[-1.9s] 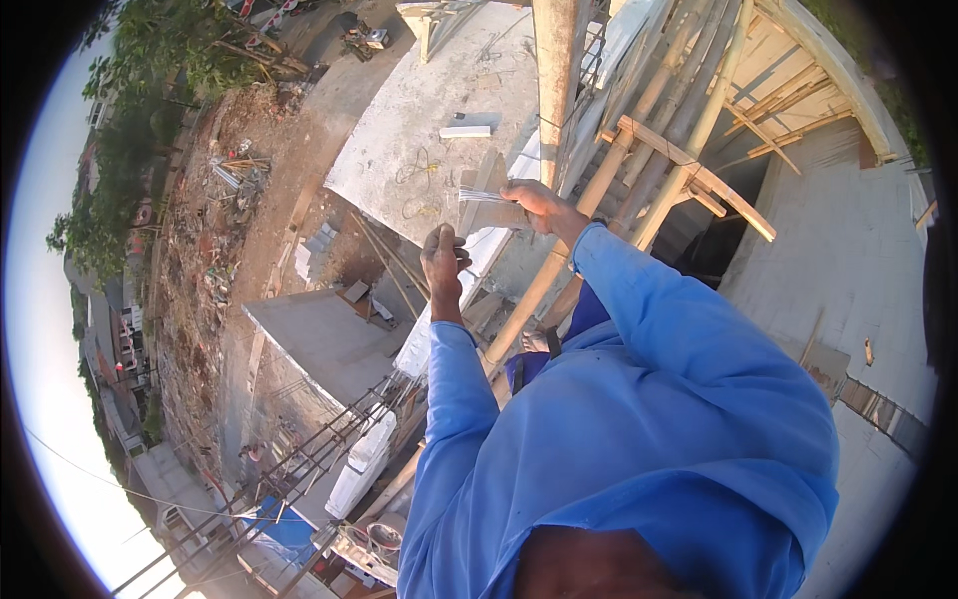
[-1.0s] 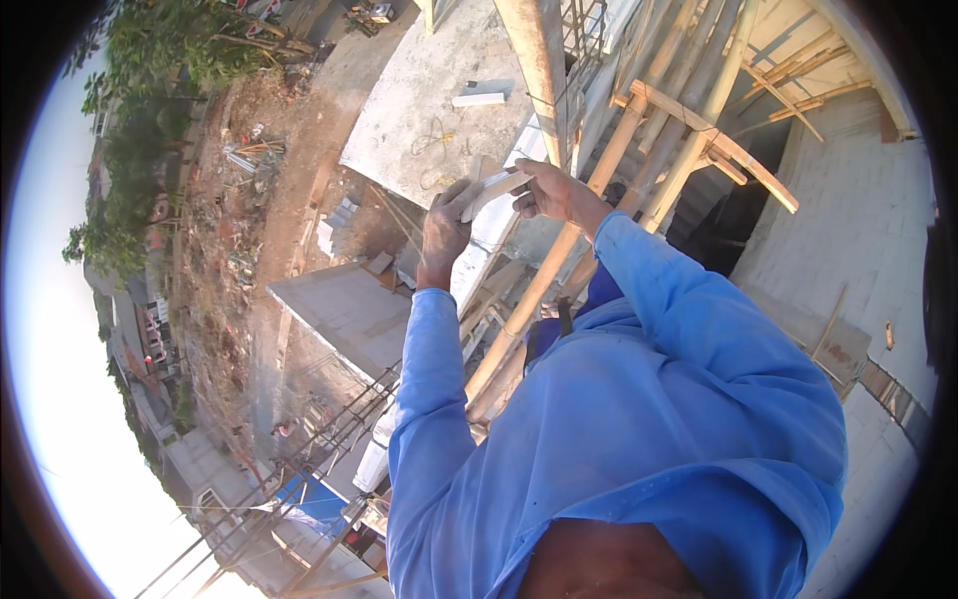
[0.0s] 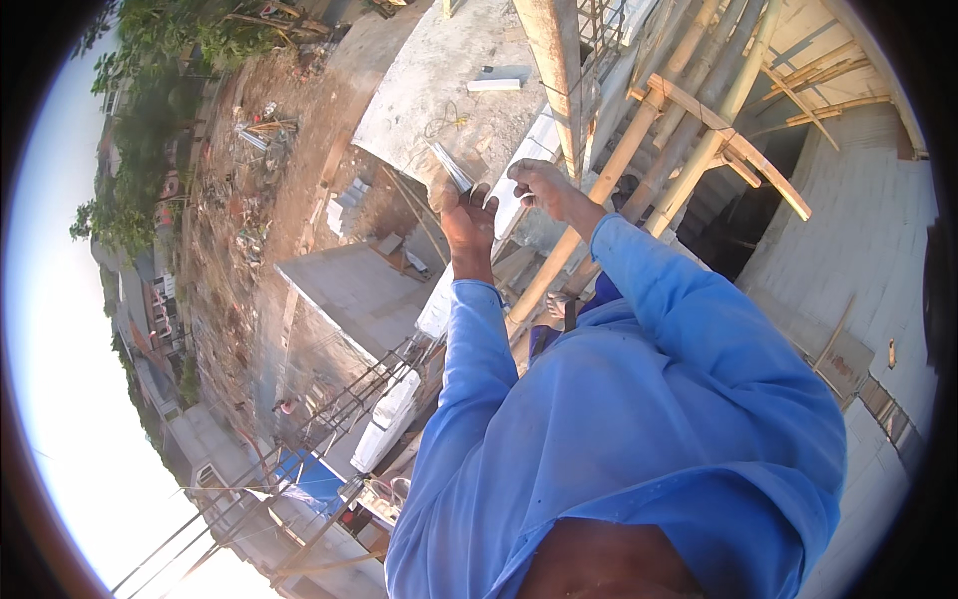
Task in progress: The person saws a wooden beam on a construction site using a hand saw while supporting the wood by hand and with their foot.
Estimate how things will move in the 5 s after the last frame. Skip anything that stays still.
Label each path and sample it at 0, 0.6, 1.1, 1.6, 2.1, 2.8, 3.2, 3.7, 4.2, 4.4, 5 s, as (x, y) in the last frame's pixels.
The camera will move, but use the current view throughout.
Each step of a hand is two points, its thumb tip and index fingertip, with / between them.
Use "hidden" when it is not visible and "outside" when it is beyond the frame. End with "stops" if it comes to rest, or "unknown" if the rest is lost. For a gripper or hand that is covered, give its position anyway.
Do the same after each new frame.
flat board wound with white string: (455, 171) (445, 263) (383, 313) (400, 358) (434, 393) (396, 394) (385, 403) (385, 422) (373, 423) (406, 439) (377, 440)
left hand: (449, 187)/(464, 178) (431, 272)/(435, 269) (394, 324)/(401, 312) (412, 364)/(416, 356) (431, 398)/(440, 396) (404, 405)/(413, 397) (394, 413)/(399, 403) (391, 432)/(393, 427) (381, 432)/(387, 425) (396, 439)/(401, 438) (376, 452)/(383, 445)
right hand: (510, 171)/(510, 176) (503, 195)/(504, 198) (464, 222)/(469, 223) (446, 254)/(451, 254) (438, 278)/(443, 277) (444, 306)/(449, 305) (447, 315)/(451, 314) (427, 351)/(431, 352) (427, 360)/(431, 361) (420, 375)/(425, 377) (415, 397)/(416, 396)

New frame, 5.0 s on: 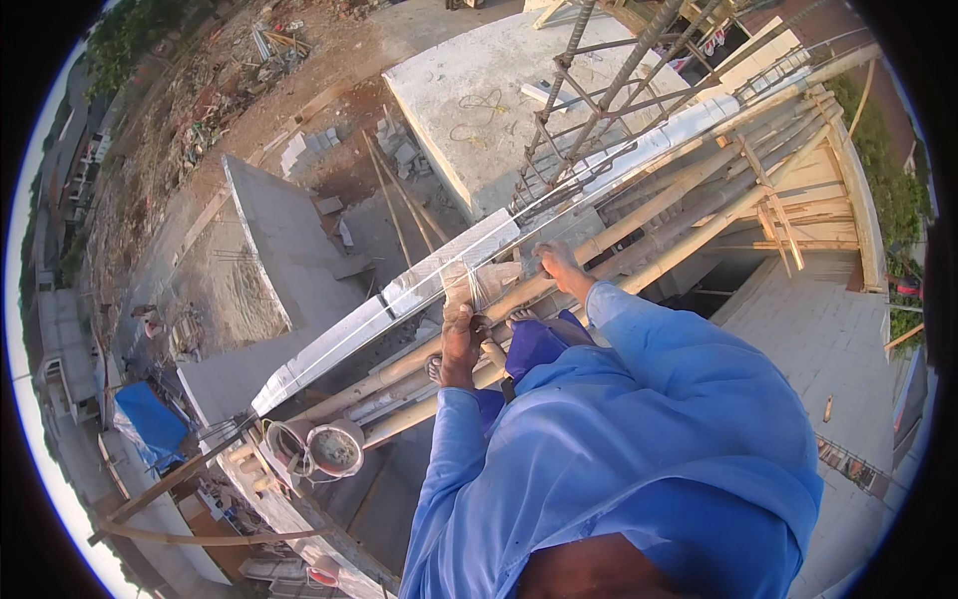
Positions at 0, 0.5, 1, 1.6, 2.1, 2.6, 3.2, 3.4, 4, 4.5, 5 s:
flat board wound with white string: (473, 283) (437, 325) (384, 322) (401, 323) (415, 329) (393, 347) (344, 380) (334, 366) (318, 355) (355, 399) (286, 420)
left hand: (460, 305)/(470, 301) (419, 332)/(428, 330) (370, 344)/(379, 346) (381, 334)/(387, 335) (408, 352)/(404, 354) (366, 361)/(379, 356) (323, 390)/(331, 378) (311, 378)/(323, 369) (319, 371)/(320, 365) (333, 405)/(342, 401) (292, 442)/(299, 437)
right hand: (533, 250)/(529, 253) (478, 276)/(475, 280) (435, 296)/(438, 298) (435, 321)/(439, 320) (454, 323)/(456, 322) (431, 327)/(427, 324) (412, 314)/(412, 318) (405, 316)/(405, 320) (378, 336)/(381, 340) (402, 360)/(405, 363) (382, 344)/(387, 348)

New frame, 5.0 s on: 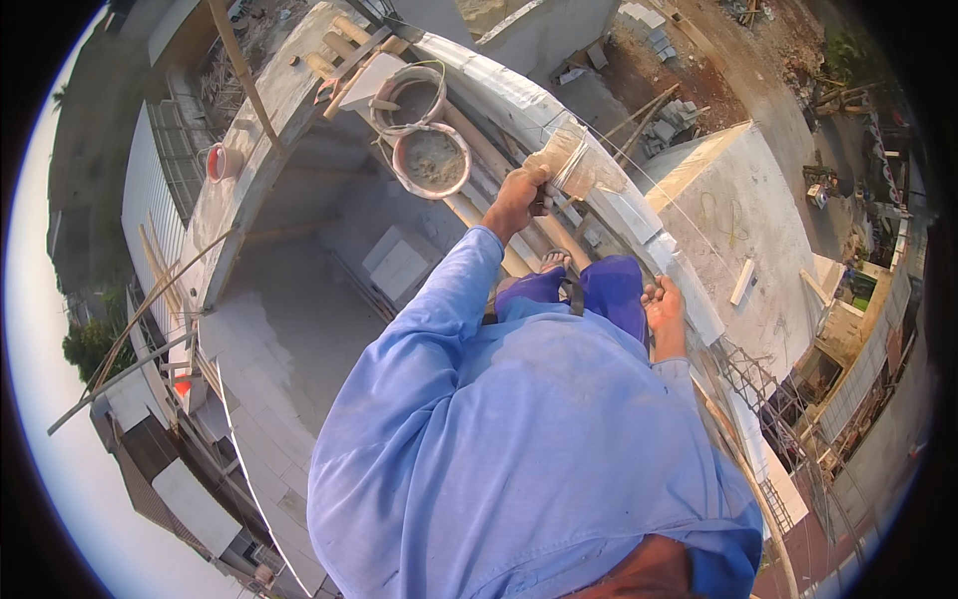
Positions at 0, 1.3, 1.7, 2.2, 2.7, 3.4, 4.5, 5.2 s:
flat board wound with white string: (576, 163) (449, 25) (446, 53) (423, 49) (411, 29) (427, 67) (408, 37) (390, 14)
left hand: (542, 168)/(551, 178) (436, 36)/(442, 38) (423, 50)/(427, 56) (413, 35)/(415, 39) (395, 36)/(399, 45) (409, 67)/(414, 69) (391, 39)/(398, 42) (378, 12)/(387, 16)
right hand: (664, 274)/(659, 279) (581, 161)/(577, 164) (560, 140)/(555, 144) (548, 137)/(542, 141) (512, 113)/(505, 117) (497, 109)/(492, 113) (470, 99)/(464, 105) (434, 50)/(438, 52)

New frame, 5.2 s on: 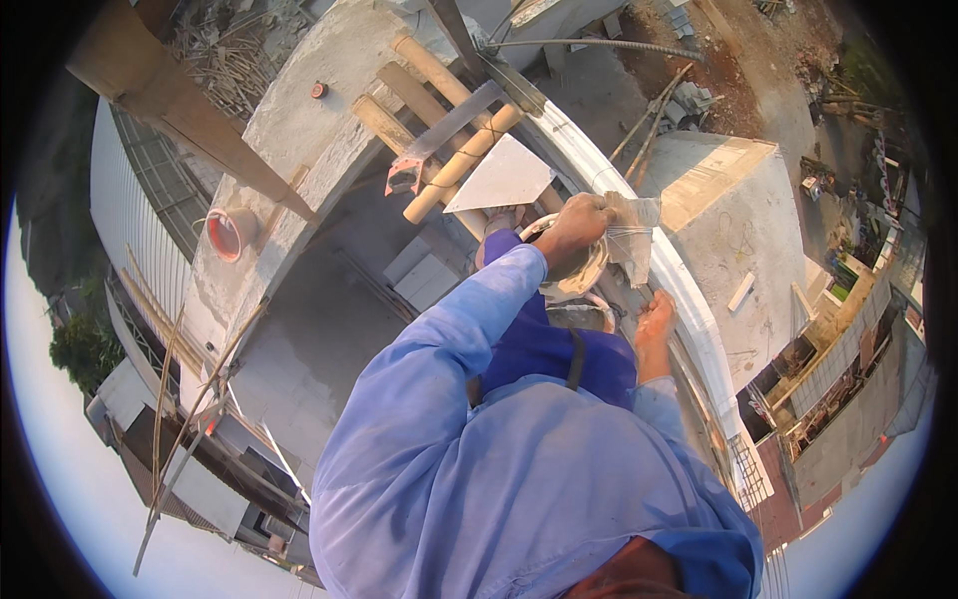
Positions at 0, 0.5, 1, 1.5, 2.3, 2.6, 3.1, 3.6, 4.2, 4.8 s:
flat board wound with white string: (630, 232) (577, 192) (596, 223) (656, 176) (640, 196) (630, 216) hidden hidden (512, 204) (520, 172)
left hand: (609, 213)/(611, 212) (548, 170)/(552, 178) (580, 173)/(580, 179) (403, 258)/(415, 256) (271, 144)/(242, 109) (285, 172)/(288, 134) (244, 194)/(272, 134) (319, 96)/(338, 92) (425, 200)/(494, 161) (468, 195)/(538, 165)
right hand: (658, 294)/(656, 288) (661, 268)/(650, 261) (631, 201)/(612, 190) (675, 162)/(658, 159) (654, 149)/(622, 153) (628, 138)/(597, 144) (603, 139)/(572, 140) (579, 251)/(564, 219) (531, 229)/(525, 189) (530, 170)/(545, 154)

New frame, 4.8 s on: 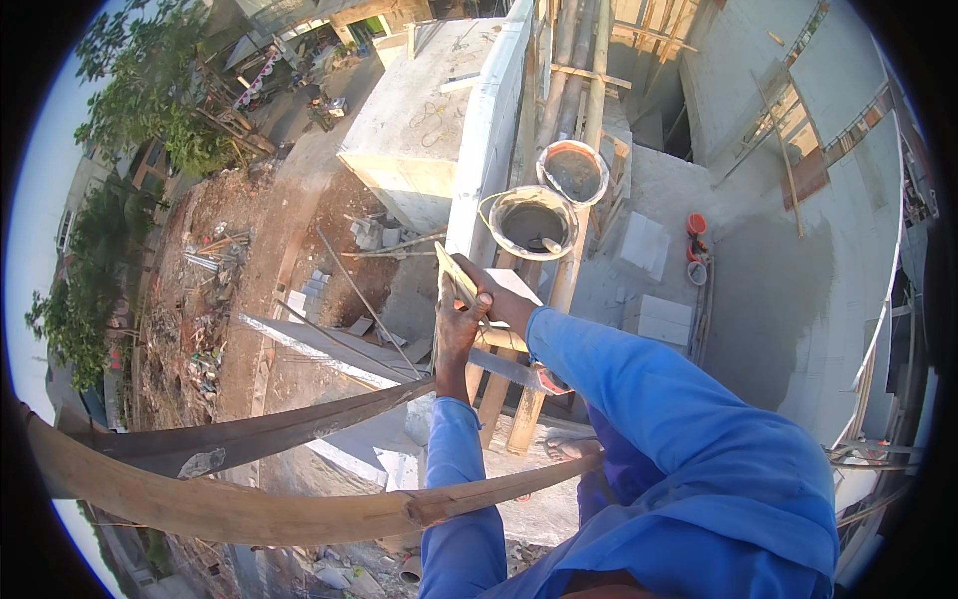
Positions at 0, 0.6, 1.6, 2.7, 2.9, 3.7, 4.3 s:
flat board wound with white string: (458, 279) (430, 305) (475, 318) (376, 430) (390, 428) (440, 420) (412, 485)
left hand: (486, 297)/(448, 272) (425, 315)/(425, 315) (445, 326)/(451, 317) (392, 450)/(393, 441) (406, 457)/(407, 449) (447, 436)/(449, 431) (427, 505)/(434, 498)
right hand: (452, 274)/(441, 274) (422, 266)/(421, 265) (453, 267)/(440, 267) (439, 329)/(445, 341) (442, 339)/(449, 345) (504, 361)/(502, 365) (456, 377)/(464, 379)

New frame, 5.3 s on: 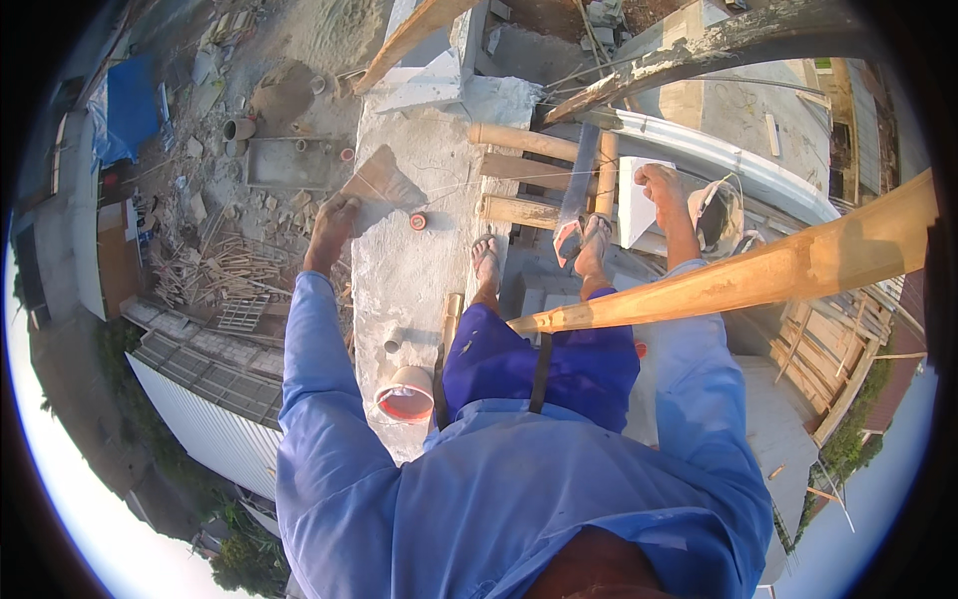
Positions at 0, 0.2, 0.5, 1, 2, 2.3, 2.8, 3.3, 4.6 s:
flat board wound with white string: (380, 186) (357, 174) (364, 168) (353, 164) (386, 205) (372, 214) (479, 216) (448, 149) hidden
left hand: (354, 201)/(361, 204) (338, 196)/(348, 198) (365, 181)/(370, 181) (350, 186)/(355, 188) (388, 205)/(430, 196) (393, 209)/(444, 185) (496, 216)/(561, 217) (443, 150)/(472, 156) (573, 242)/(584, 203)
right hand: (641, 168)/(636, 176) (634, 170)/(632, 176) (622, 211)/(622, 219) (606, 217)/(601, 223) (584, 189)/(574, 193) (571, 202)/(563, 206) (551, 198)/(543, 206) (556, 266)/(555, 278) (601, 227)/(599, 236)

